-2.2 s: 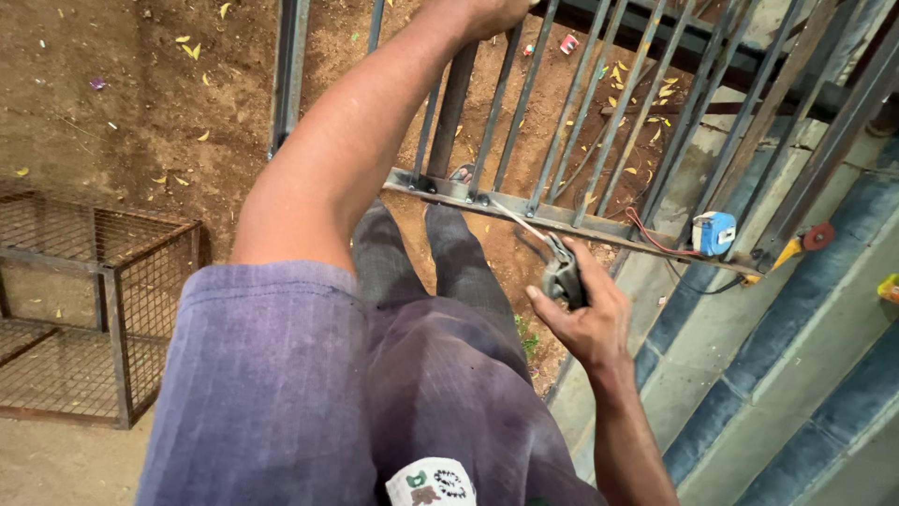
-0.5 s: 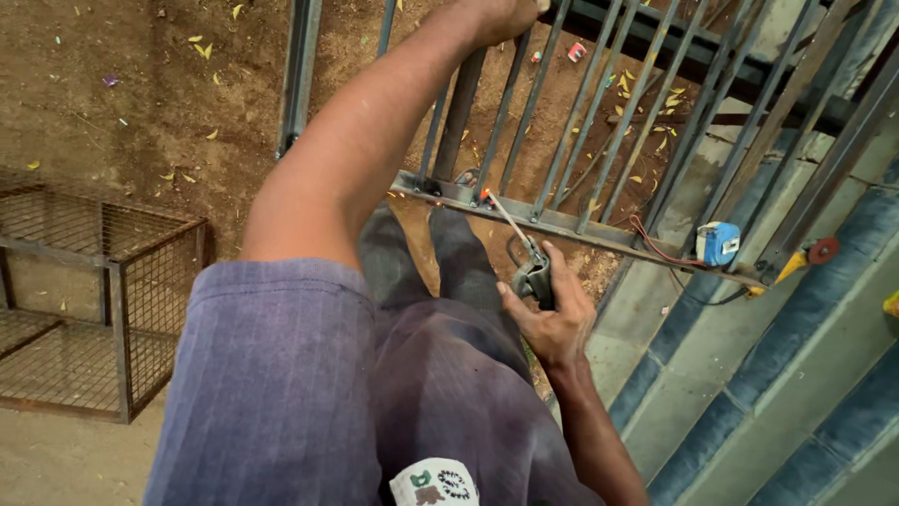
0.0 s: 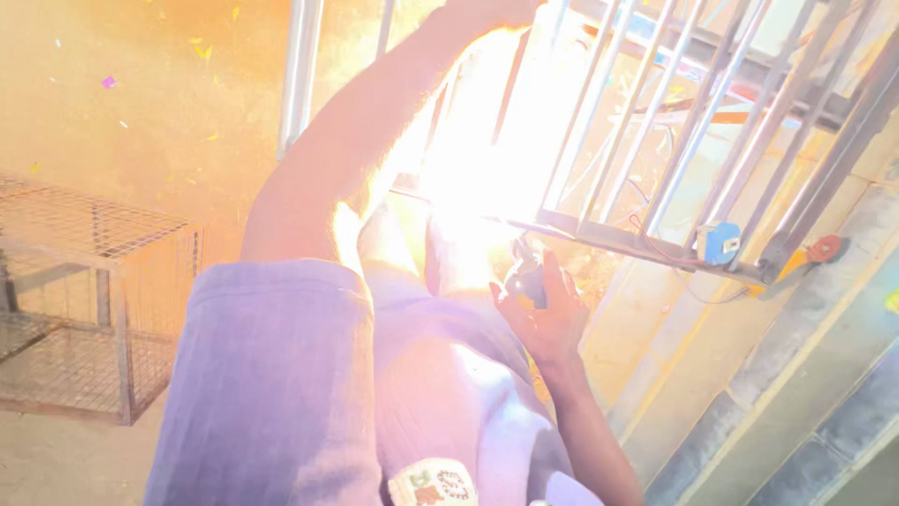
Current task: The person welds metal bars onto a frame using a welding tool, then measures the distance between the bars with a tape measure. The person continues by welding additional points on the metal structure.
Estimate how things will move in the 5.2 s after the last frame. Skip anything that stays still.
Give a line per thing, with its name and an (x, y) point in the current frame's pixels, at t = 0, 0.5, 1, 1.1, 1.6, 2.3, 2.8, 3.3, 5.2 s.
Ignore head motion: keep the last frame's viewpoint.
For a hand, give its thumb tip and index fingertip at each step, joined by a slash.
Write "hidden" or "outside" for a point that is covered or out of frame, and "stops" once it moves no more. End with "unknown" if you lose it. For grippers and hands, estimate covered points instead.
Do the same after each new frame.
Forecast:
black welding electrode holder: (525, 278) (529, 272) (529, 268) (532, 267) (699, 305) (813, 330) (764, 353) (734, 343) (680, 314)
left hand: outside/(537, 10) (531, 0)/(530, 12) outside/(530, 11) outside/(532, 11) outside/(535, 8) (528, 18)/(513, 28) (520, 25)/(496, 25) (517, 58)/(481, 59) unknown
right hand: (498, 290)/(539, 245) (499, 287)/(538, 244) (499, 283)/(539, 243) (510, 281)/(554, 239) (671, 290)/(726, 280) (768, 306)/(848, 336) (757, 318)/(767, 339) (733, 313)/(731, 317) (452, 154)/(477, 136)

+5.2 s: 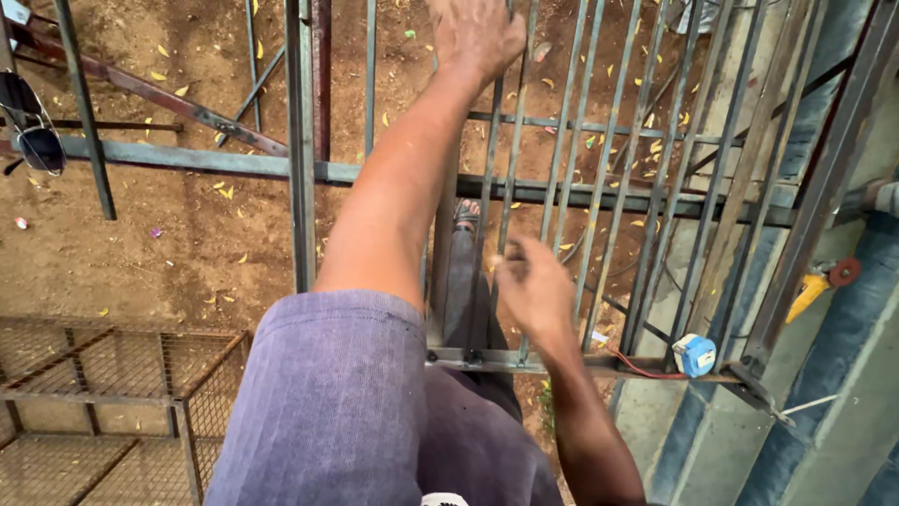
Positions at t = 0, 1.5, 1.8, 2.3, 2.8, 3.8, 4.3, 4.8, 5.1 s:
blue tape measure: (694, 356) (673, 253) (674, 365) (716, 344) (754, 84) outside stops
right hand: (503, 262)/(519, 241) (690, 293)/(677, 220) (719, 337)/(626, 322) (682, 352)/(631, 364) (733, 104)/(725, 85) outside outside outside outside

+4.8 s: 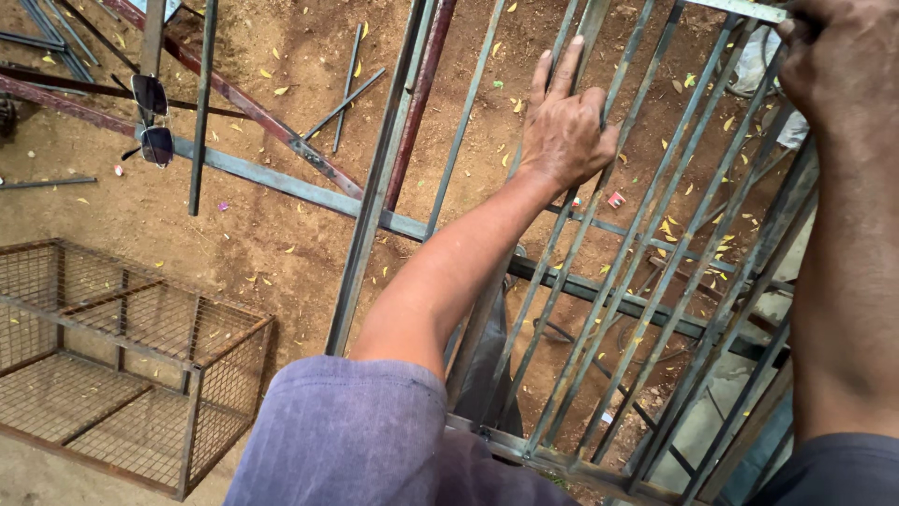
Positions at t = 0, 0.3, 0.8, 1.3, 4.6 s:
blue tape measure: (804, 25) (806, 26) (888, 70) (767, 281) (740, 230)
left hand: (610, 120)/(589, 118) (612, 123)/(590, 116) (611, 116)/(589, 111) (604, 120)/(594, 112) (605, 96)/(582, 86)
right hand: (806, 25)/(793, 24) (816, 29)/(793, 20) (841, 94)/(863, 74) (775, 269)/(785, 258) (869, 76)/outside

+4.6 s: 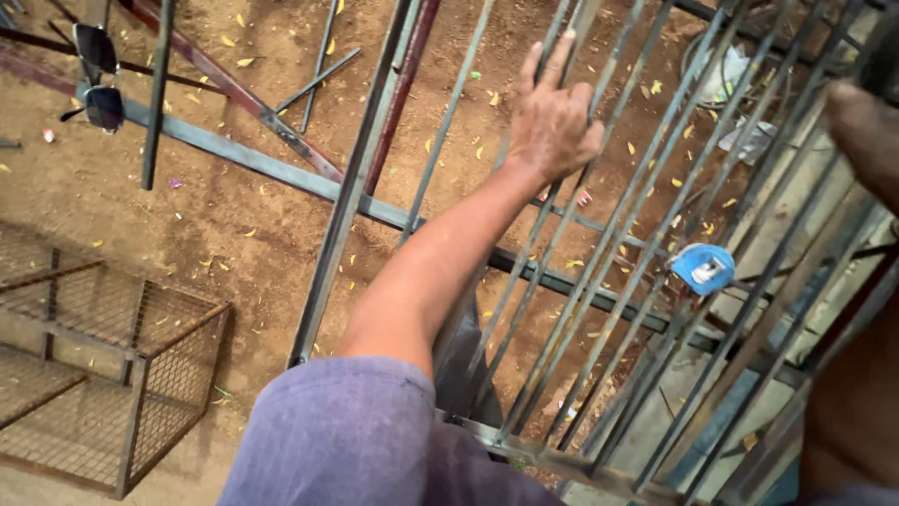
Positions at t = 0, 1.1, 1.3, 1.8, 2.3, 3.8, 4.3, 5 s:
left hand: (594, 122)/(574, 110) (604, 100)/(585, 88) (599, 101)/(581, 90) (597, 105)/(579, 94) (590, 105)/(577, 106) (551, 248)/(558, 219) (564, 292)/(566, 275) (584, 279)/(578, 255)
right hand: (829, 126)/(881, 78) (710, 45)/outside (702, 41)/outside (707, 43)/outside (754, 56)/outside outside (856, 317)/outside (848, 278)/outside

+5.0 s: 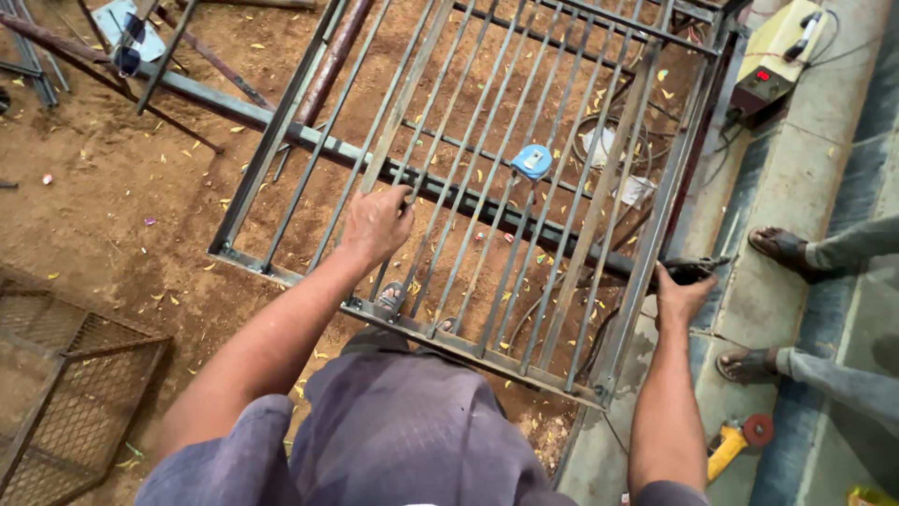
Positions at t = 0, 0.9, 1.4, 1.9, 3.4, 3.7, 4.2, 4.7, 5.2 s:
black welding electrode holder: (688, 270) (701, 354) stops
blue tape measure: (531, 162) (522, 206) (534, 239) (450, 366) (466, 228) (450, 249) (586, 326) (589, 329) (584, 340)
left hand: (414, 208)/(411, 192) (455, 207)/(433, 198) unknown
right hand: (655, 258)/(719, 265) (512, 225)/(551, 195) (518, 246)/(543, 231) (448, 379)/(470, 351) (462, 209)/(470, 208) (447, 237)/(459, 230) (581, 319)/(600, 315) (594, 327)/(613, 329) (607, 399)/(617, 392)

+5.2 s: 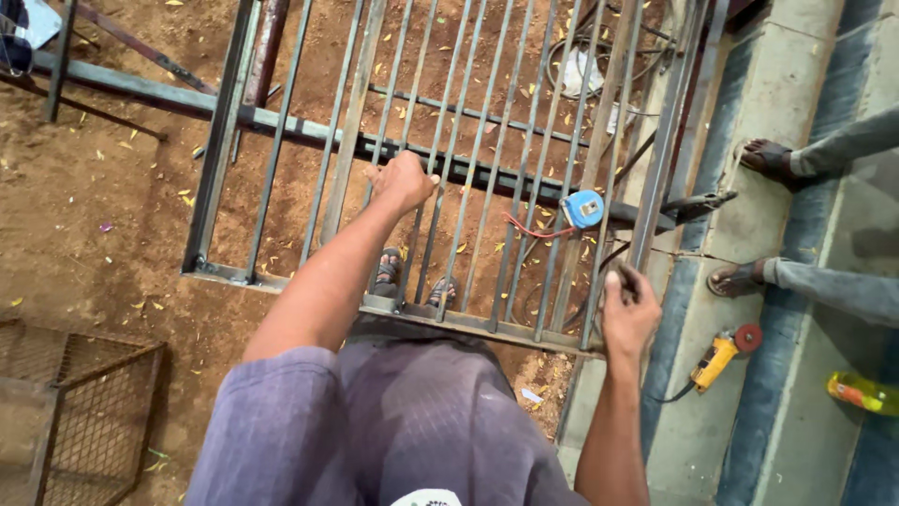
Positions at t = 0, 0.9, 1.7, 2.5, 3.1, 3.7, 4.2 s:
short dark metal piece: (624, 282) (553, 453) (566, 441) (417, 363) (339, 367) (295, 338) (331, 319)
left hand: (435, 180)/(419, 181) (432, 221)/(411, 216) (402, 226)/(399, 223) (341, 378)/(338, 374) (249, 371)/(253, 365) (249, 357)/(246, 352) (234, 339)/(229, 337)
right hand: (613, 275)/(622, 266) (543, 440)/(556, 434) (553, 431)/(566, 418) (401, 365)/(397, 342) (323, 371)/(320, 348) (282, 349)/(278, 324) (310, 316)/(310, 294)

